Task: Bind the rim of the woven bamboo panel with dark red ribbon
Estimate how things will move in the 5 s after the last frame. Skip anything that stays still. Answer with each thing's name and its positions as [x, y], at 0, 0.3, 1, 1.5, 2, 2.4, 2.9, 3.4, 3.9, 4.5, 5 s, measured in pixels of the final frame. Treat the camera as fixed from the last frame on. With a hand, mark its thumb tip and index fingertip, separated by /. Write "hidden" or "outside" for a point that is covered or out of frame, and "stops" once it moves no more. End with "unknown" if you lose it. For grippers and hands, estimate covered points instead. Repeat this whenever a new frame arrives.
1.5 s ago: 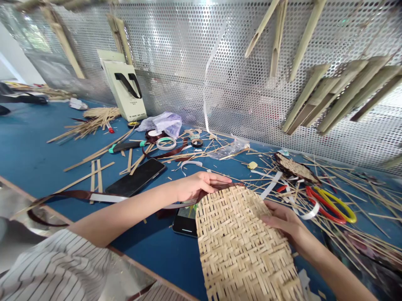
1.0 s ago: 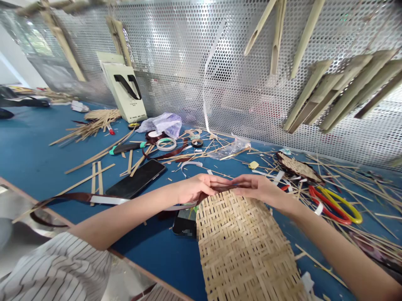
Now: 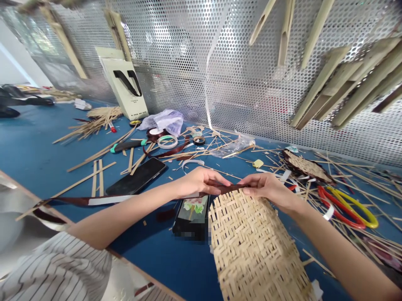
woven bamboo panel: [256, 249] [259, 249] [262, 250] [264, 250] [270, 250] [269, 246] [270, 245] [287, 245] [284, 242] [281, 241] [283, 237]
dark red ribbon: [85, 201] [87, 200] [90, 201] [91, 201] [95, 199] [99, 198] [100, 198] [91, 203] [72, 214] [90, 210] [101, 209]
left hand: [222, 196]/[231, 187] [221, 197]/[229, 191] [224, 197]/[231, 191] [222, 194]/[232, 187] [223, 184]/[227, 182] [223, 182]/[228, 174] [225, 181]/[229, 176] [227, 177]/[231, 173] [273, 182]/[276, 168] [270, 178]/[271, 170] [275, 161]/[271, 166]
right hand: [241, 191]/[238, 187] [242, 190]/[239, 186] [244, 190]/[240, 185] [247, 189]/[243, 183] [251, 186]/[247, 179] [255, 182]/[249, 176] [256, 180]/[251, 174] [277, 172]/[272, 167] [285, 171]/[281, 164] [285, 171]/[285, 166] [283, 173]/[282, 163]

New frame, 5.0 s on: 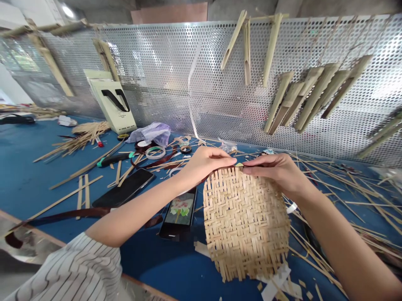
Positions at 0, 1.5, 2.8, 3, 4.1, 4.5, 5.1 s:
woven bamboo panel: [246, 222] [250, 221] [264, 224] [262, 218] [255, 210] [255, 209] [257, 212]
dark red ribbon: [91, 212] [107, 206] [116, 197] [119, 193] [102, 211] [97, 209] [91, 211]
left hand: [238, 162]/[237, 167] [239, 169]/[239, 162] [228, 160]/[236, 154] [226, 158]/[236, 154] [236, 169]/[240, 163] [238, 169]/[242, 165] [240, 174]/[242, 174]
right hand: [245, 171]/[244, 163] [251, 164]/[245, 166] [261, 160]/[258, 163] stops

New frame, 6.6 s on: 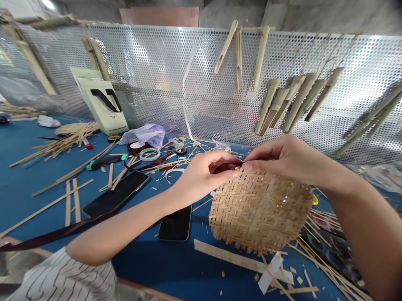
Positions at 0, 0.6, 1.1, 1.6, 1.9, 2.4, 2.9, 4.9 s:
woven bamboo panel: [260, 210] [259, 209] [258, 208] [259, 209] [259, 210] [258, 211] [257, 211] [256, 125]
dark red ribbon: [85, 223] [86, 223] [86, 222] [84, 223] [145, 227] [166, 219] [167, 227] [166, 191]
left hand: [241, 174]/[243, 166] [240, 174]/[235, 169] [237, 173]/[237, 163] [236, 171]/[240, 166] [232, 169]/[241, 170] [239, 170]/[242, 168] [237, 166]/[233, 172] [216, 148]/[213, 131]
right hand: [243, 166]/[244, 173] [238, 162]/[240, 171] [237, 162]/[240, 171] [245, 162]/[236, 159] [248, 168]/[244, 172] [246, 167]/[241, 171] [254, 166]/[252, 170] unknown

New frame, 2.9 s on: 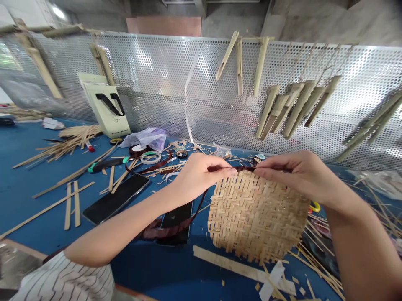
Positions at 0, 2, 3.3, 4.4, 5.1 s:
woven bamboo panel: [258, 217] [256, 132] [262, 209] [282, 225] [278, 223]
dark red ribbon: [166, 232] [167, 195] [179, 209] [234, 161] [232, 161]
left hand: [237, 171]/[233, 177] [216, 153]/[214, 136] [231, 174]/[233, 153] [222, 164]/[231, 168] [216, 159]/[225, 171]

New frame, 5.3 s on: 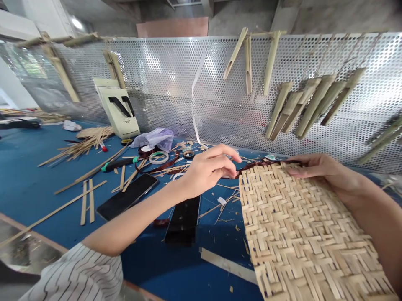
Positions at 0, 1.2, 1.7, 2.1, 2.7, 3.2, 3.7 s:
woven bamboo panel: [307, 236] [290, 235] [257, 224] stops
dark red ribbon: [245, 167] [245, 164] [250, 169] [241, 167] [238, 170] [234, 172] [183, 188]
white tape backing strip: hidden hidden [239, 167] [238, 166] hidden hidden [216, 157]
left hand: [230, 166]/[235, 178] [240, 174]/[237, 170] [240, 174]/[238, 173] [241, 175]/[240, 171] [235, 174]/[240, 180] [230, 174]/[235, 181] [220, 158]/[223, 166]
right hand: [288, 173]/[275, 163] [287, 172]/[282, 171] [277, 192]/[263, 173] [247, 174]/[238, 171] [238, 178]/[235, 180] [235, 179]/[234, 179] [235, 175]/[236, 176]

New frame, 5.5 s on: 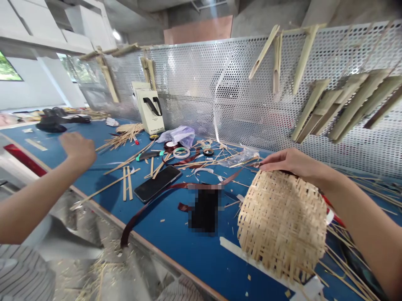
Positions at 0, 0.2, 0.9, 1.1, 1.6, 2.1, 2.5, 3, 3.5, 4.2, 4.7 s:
woven bamboo panel: [282, 224] [279, 223] [280, 221] [281, 220] [280, 219] [285, 217] [285, 217] [286, 215] [286, 212] [292, 210] [301, 203]
dark red ribbon: [183, 186] [184, 185] [250, 160] [251, 160] [264, 164] [246, 172] [190, 182] [191, 185] [188, 188] [188, 201] [237, 191]
right hand: [260, 168]/[259, 169] [259, 169]/[257, 169] [266, 169]/[257, 164] [269, 170]/[257, 164] [273, 174]/[262, 169] [277, 174]/[268, 168] [275, 173]/[266, 168] [277, 172]/[268, 167] [280, 167]/[276, 163] [289, 164]/[283, 159] [303, 158]/[296, 153]

